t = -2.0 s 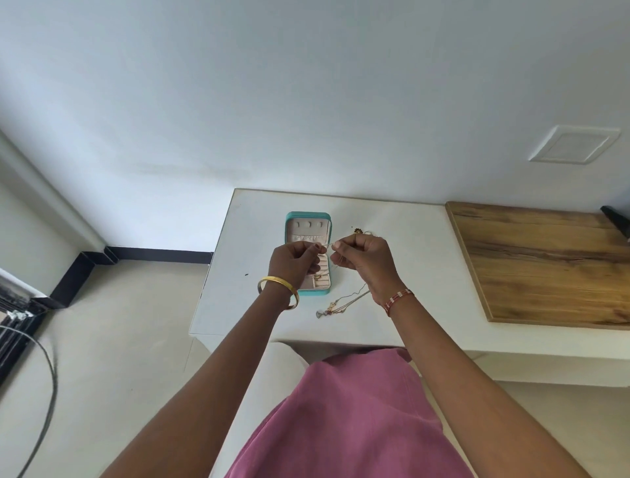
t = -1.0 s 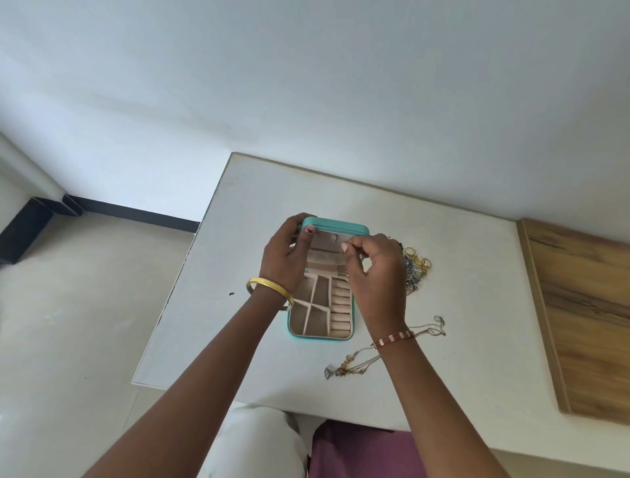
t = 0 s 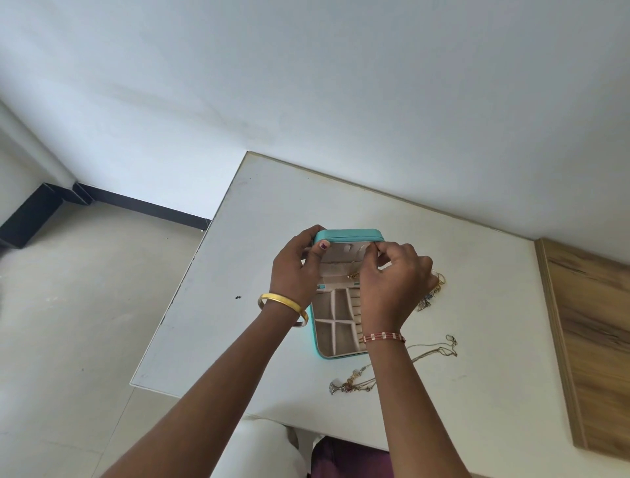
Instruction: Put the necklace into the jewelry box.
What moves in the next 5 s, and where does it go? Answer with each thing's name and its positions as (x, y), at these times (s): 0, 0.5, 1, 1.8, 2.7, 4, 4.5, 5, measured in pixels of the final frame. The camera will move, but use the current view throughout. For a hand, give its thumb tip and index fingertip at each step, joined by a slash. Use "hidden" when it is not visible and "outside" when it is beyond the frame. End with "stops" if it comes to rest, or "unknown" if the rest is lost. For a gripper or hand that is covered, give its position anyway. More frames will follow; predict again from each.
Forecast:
thin gold chain necklace: (364, 381) (364, 381) (364, 381) (364, 381) (410, 370) (455, 385) (613, 402) outside
thin necklace with silver pendant: (349, 380) (349, 380) (349, 380) (349, 380) (409, 357) (442, 422) outside (480, 471)
left hand: (319, 238)/(320, 222) (320, 238)/(321, 223) (327, 238)/(334, 225) (337, 291)/(359, 284) (396, 370)/(402, 356) (440, 355)/(455, 359) (508, 362)/(532, 374) (419, 351)/(447, 392)
right hand: (375, 245)/(374, 248) (383, 262)/(381, 259) (395, 274)/(391, 258) (440, 338)/(432, 327) (430, 375)/(424, 374) (477, 339)/(473, 345) (607, 368)/outside (570, 375)/outside

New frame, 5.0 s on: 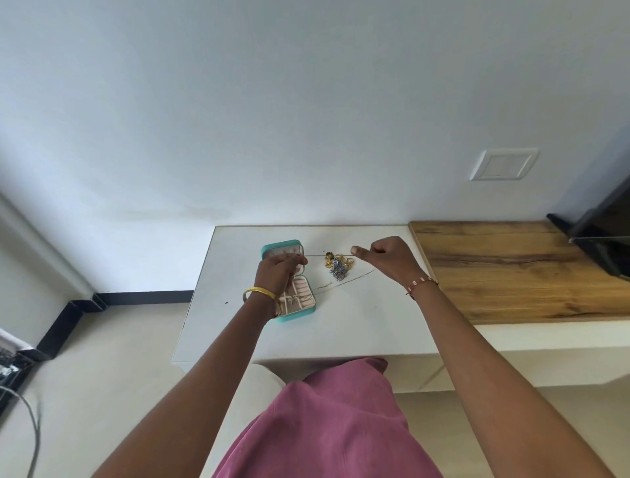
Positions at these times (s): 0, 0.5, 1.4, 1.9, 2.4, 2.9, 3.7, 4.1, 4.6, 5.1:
thin gold chain necklace: (340, 282) (339, 284) (322, 302) (326, 300) (334, 290) (350, 295) (353, 311) (347, 315) (347, 316) (348, 323)
thin necklace with silver pendant: (323, 288) (294, 320) (315, 320) (320, 318) (309, 320) (324, 312) (328, 327) (331, 327) (340, 322) (339, 325)
left hand: (295, 259)/(302, 264) (291, 283)/(294, 277) (309, 278)/(316, 280) (322, 282)/(326, 271) (303, 305)/(308, 300) (294, 321)/(291, 327) (287, 322)/(288, 325) (317, 322)/(318, 323) (338, 320)/(335, 320) (329, 315)/(330, 319)
right hand: (353, 248)/(386, 258) (373, 242)/(386, 253) (325, 277)/(324, 280) (320, 283)/(325, 284) (357, 251)/(359, 251) (394, 249)/(388, 241) (382, 292)/(374, 290) (356, 310)/(355, 308) (352, 332)/(353, 329) (361, 338)/(361, 328)

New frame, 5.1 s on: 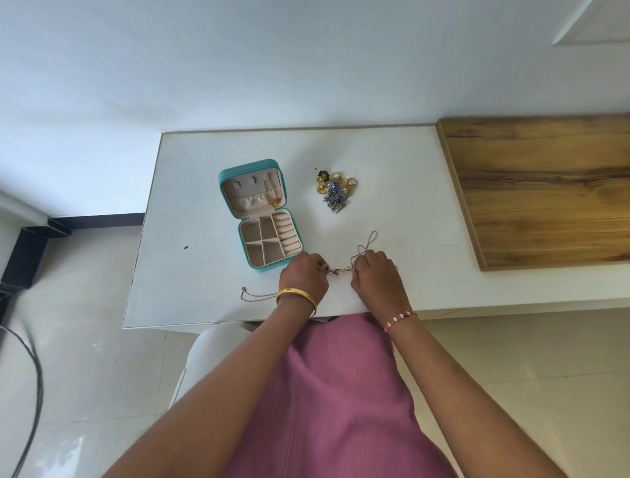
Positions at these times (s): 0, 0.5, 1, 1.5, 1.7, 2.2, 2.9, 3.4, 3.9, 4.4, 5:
thin gold chain necklace: (345, 269) (341, 267) (327, 245) (321, 240) (314, 233) (326, 235) (302, 260) (308, 270) (305, 274) (322, 268) (319, 245)
thin necklace with silver pendant: (334, 271) (331, 268) (330, 261) (327, 257) (333, 258) (352, 253) (363, 254) (364, 256) (344, 258) (341, 259) (317, 269)
left hand: (321, 263)/(323, 265) (319, 258)/(323, 261) (299, 234)/(308, 239) (259, 226)/(279, 228) (245, 217)/(262, 225) (273, 230)/(272, 255) (220, 241)/(224, 251) (248, 267)/(258, 278) (263, 283)/(260, 266) (304, 270)/(310, 260) (310, 240)/(314, 236)
right hand: (361, 288)/(362, 278) (340, 266)/(333, 248) (346, 256)/(347, 258) (345, 250)/(345, 254) (354, 240)/(346, 245) (393, 216)/(384, 216) (412, 222)/(411, 230) (397, 219)/(398, 227) (342, 262)/(340, 251) (346, 261)/(345, 260) (329, 248)/(323, 248)

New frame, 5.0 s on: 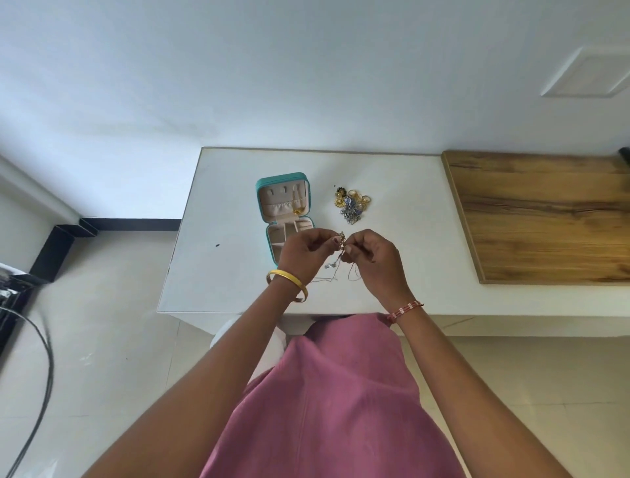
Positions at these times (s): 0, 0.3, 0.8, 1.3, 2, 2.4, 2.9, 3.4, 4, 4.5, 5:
thin gold chain necklace: (341, 244) (342, 238) (342, 234) (339, 239) (335, 245) (333, 245) (334, 246) (325, 241) (327, 230) (331, 230) (329, 235)
thin necklace with silver pendant: (338, 265) (343, 267) (346, 268) (346, 269) (342, 269) (334, 272) (333, 270) (327, 277) (327, 261) (374, 267) (378, 258)
left hand: (333, 240)/(336, 237) (333, 230)/(336, 229) (332, 224)/(333, 223) (333, 230)/(332, 232) (327, 236)/(326, 237) (327, 234)/(327, 237) (328, 236)/(328, 241) (318, 230)/(318, 233) (308, 219)/(319, 226) (267, 207)/(275, 215) (269, 210)/(280, 222)
right hand: (349, 248)/(345, 246) (347, 243)/(341, 236) (343, 243)/(343, 249) (348, 239)/(345, 245) (344, 247)/(344, 243) (337, 248)/(338, 245) (344, 245)/(345, 244) (361, 246)/(358, 244) (344, 226)/(343, 232) (397, 210)/(408, 229) (392, 213)/(396, 223)

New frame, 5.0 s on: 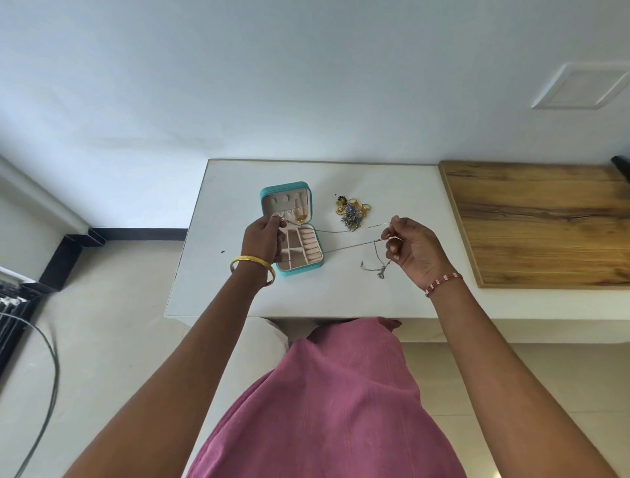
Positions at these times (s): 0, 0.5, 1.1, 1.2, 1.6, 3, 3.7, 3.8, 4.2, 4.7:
thin gold chain necklace: (330, 239) (262, 246) (262, 246) (271, 248) (306, 236) (317, 239) (302, 229) (303, 229) (305, 258) (325, 216)
thin necklace with silver pendant: (378, 263) (378, 257) (380, 261) (371, 263) (370, 268) (361, 301) stops
left hand: (273, 216)/(284, 228) (232, 221)/(247, 228) (243, 228)/(258, 232) (254, 227)/(269, 232) (298, 219)/(311, 227) (228, 219)/(230, 222) (256, 280)/(262, 278) (266, 284)/(273, 274) (281, 229)/(293, 204) (319, 262)/(358, 275)
right hand: (390, 218)/(393, 228) (377, 231)/(379, 240) (391, 233)/(382, 233) (387, 232)/(376, 230) (381, 235)/(367, 233) (379, 231)/(374, 246) (350, 153)/(329, 167) (334, 156)/(303, 158) (305, 216)/(279, 170) (313, 167)/(303, 110)

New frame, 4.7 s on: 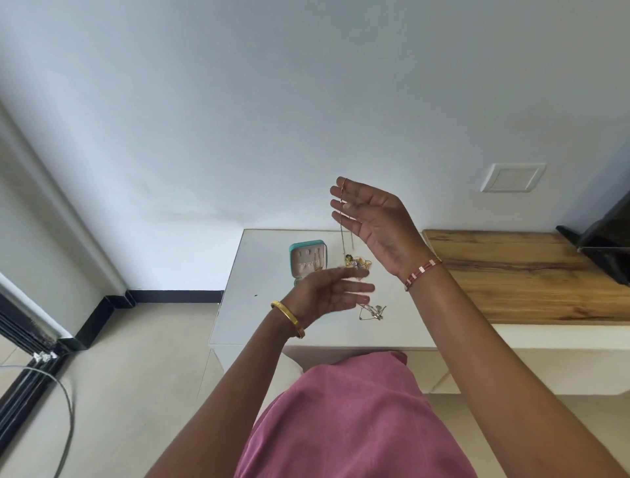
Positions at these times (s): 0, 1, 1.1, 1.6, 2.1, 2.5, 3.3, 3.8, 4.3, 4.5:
thin gold chain necklace: (348, 237) (351, 248) (353, 247) (335, 270) (347, 261) (347, 286) (337, 269) (338, 285) (338, 269) (338, 266)
left hand: (343, 267)/(367, 274) (338, 288)/(351, 280) (331, 286)/(343, 277) (318, 284)/(322, 278) (319, 284)/(321, 283) (342, 273)/(357, 274) (286, 267)/(287, 260) (289, 263)/(291, 257) (305, 270)/(311, 278) (312, 278)/(320, 284)
right hand: (342, 208)/(336, 184) (375, 224)/(356, 196) (375, 232)/(363, 202) (359, 256)/(375, 263) (357, 224)/(359, 241) (342, 232)/(343, 249) (369, 258)/(367, 263) (354, 285)/(347, 288) (363, 262)/(347, 227) (357, 258)/(341, 219)

